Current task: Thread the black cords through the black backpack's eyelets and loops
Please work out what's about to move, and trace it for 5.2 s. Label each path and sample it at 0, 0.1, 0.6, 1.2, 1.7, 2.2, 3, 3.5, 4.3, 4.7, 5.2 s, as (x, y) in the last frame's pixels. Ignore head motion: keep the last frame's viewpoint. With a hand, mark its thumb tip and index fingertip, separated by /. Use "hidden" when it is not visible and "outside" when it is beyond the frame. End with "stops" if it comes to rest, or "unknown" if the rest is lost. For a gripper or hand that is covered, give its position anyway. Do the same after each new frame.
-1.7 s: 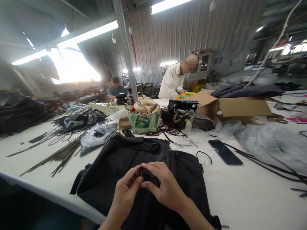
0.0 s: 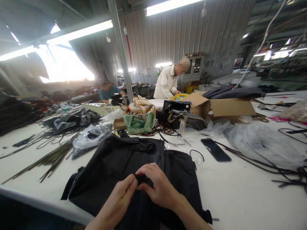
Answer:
black cord: (136, 179) (135, 180) (135, 180) (131, 169) (128, 155) (119, 158) (122, 164) (120, 168) (125, 173) (113, 165) (102, 171)
left hand: (138, 180)/(135, 193) (138, 181)/(135, 193) (136, 180)/(129, 195) (117, 167)/(114, 183) (108, 136)/(101, 148) (100, 147)/(92, 163) (103, 153)/(96, 172) (99, 164)/(90, 178) (98, 179)/(90, 194) (99, 156)/(93, 172) (100, 163)/(93, 182)
right hand: (138, 187)/(136, 177) (137, 190)/(135, 180) (138, 191)/(136, 180) (145, 174)/(144, 165) (147, 175)/(152, 149) (141, 177)/(145, 151) (140, 174)/(140, 165) (145, 173)/(143, 166) (152, 156)/(149, 155) (128, 173)/(123, 171) (107, 173)/(108, 171)

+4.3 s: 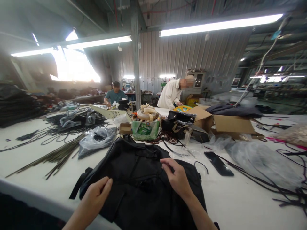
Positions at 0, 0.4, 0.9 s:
black cord: (139, 177) (133, 168) (126, 172)
left hand: (115, 180)/(105, 194) (123, 157)/(116, 172) (126, 164)/(118, 181)
right hand: (164, 163)/(160, 161) (145, 177)/(141, 174) (129, 174)/(130, 173)

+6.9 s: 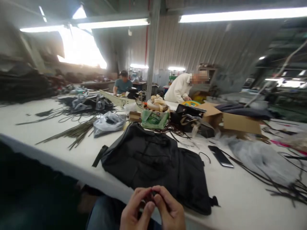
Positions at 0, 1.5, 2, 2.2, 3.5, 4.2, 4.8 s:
small black cord lock: (151, 195) (136, 197) (132, 184) (135, 183) (154, 172) stops
right hand: (156, 195)/(151, 191) (139, 196)/(138, 193) (149, 182)/(145, 172) (149, 179)/(145, 172) (160, 175)/(157, 173) stops

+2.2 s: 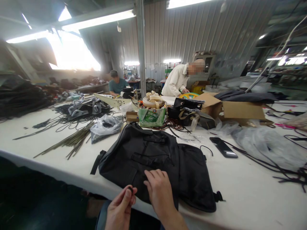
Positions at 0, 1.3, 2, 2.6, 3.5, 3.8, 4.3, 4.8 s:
small black cord lock: (130, 189) (151, 174) (150, 173) (150, 174) (151, 174) (153, 176) stops
left hand: (130, 191)/(129, 188) (148, 175)/(144, 171) (150, 174)/(146, 172) (151, 174)/(147, 172) (150, 175)/(148, 172) (151, 179)/(147, 174) (153, 181)/(148, 175) (151, 178)/(150, 174)
right hand: (146, 181)/(142, 175) (157, 177)/(153, 175) (156, 175)/(153, 175) (156, 176)/(153, 176) (157, 177)/(154, 179) (157, 179)/(155, 180) (156, 180)/(154, 177) (193, 184)/(189, 177)

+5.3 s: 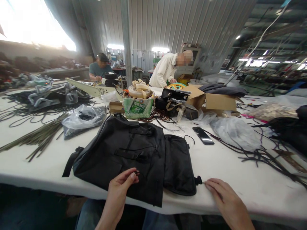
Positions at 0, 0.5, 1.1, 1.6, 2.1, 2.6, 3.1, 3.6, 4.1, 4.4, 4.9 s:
small thin metal tool: (204, 183) (200, 181) (149, 166) (139, 169) (138, 171) (138, 171) (137, 171) (136, 171) (136, 171) (137, 172) (136, 175)
right hand: (206, 185)/(203, 182) (201, 180)/(199, 184) (157, 166)/(151, 165) (143, 170)/(137, 170) (139, 171)/(136, 172) (139, 171)/(136, 174) (140, 171)/(136, 173) (139, 170)/(135, 173) (138, 170)/(135, 174) (138, 171)/(135, 175) (138, 176)/(132, 177)

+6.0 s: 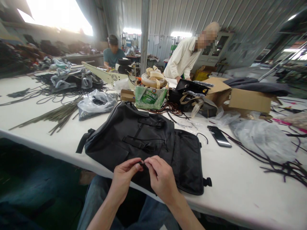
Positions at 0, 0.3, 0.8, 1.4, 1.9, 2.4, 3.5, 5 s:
right hand: (149, 163)/(144, 165) (148, 164)/(142, 165) (149, 164)/(144, 166) (147, 162)/(142, 165) (146, 161)/(141, 166) (145, 162)/(141, 167) (146, 164)/(140, 167) (144, 167)/(140, 168)

